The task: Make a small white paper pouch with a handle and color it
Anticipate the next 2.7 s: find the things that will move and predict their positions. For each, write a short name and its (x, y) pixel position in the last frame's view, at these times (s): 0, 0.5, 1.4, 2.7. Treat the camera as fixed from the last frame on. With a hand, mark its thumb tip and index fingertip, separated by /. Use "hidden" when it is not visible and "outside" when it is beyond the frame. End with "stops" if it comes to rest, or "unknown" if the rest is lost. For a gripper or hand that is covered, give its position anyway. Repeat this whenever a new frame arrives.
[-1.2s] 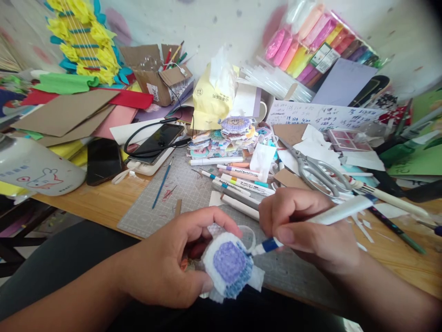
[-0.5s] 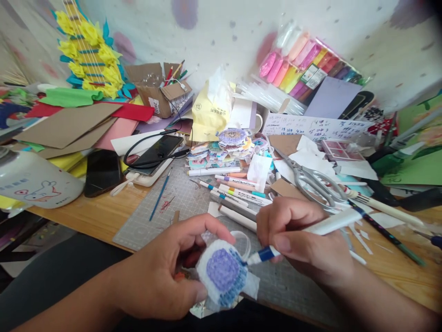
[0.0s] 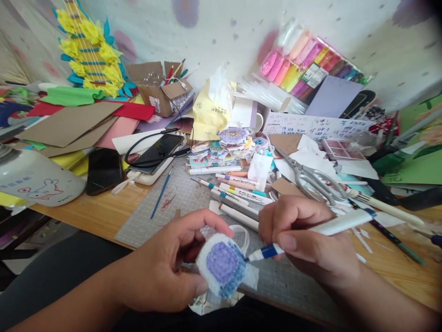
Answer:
small white paper pouch with purple and blue coloring: (222, 266) (225, 274) (225, 279) (225, 279)
white marker with blue tip: (312, 232) (308, 235) (302, 235) (305, 236)
left hand: (215, 287)/(231, 242) (214, 298)/(228, 249) (218, 305)/(233, 255) (224, 300)/(232, 255)
right hand: (276, 238)/(284, 245) (265, 242)/(276, 251) stops

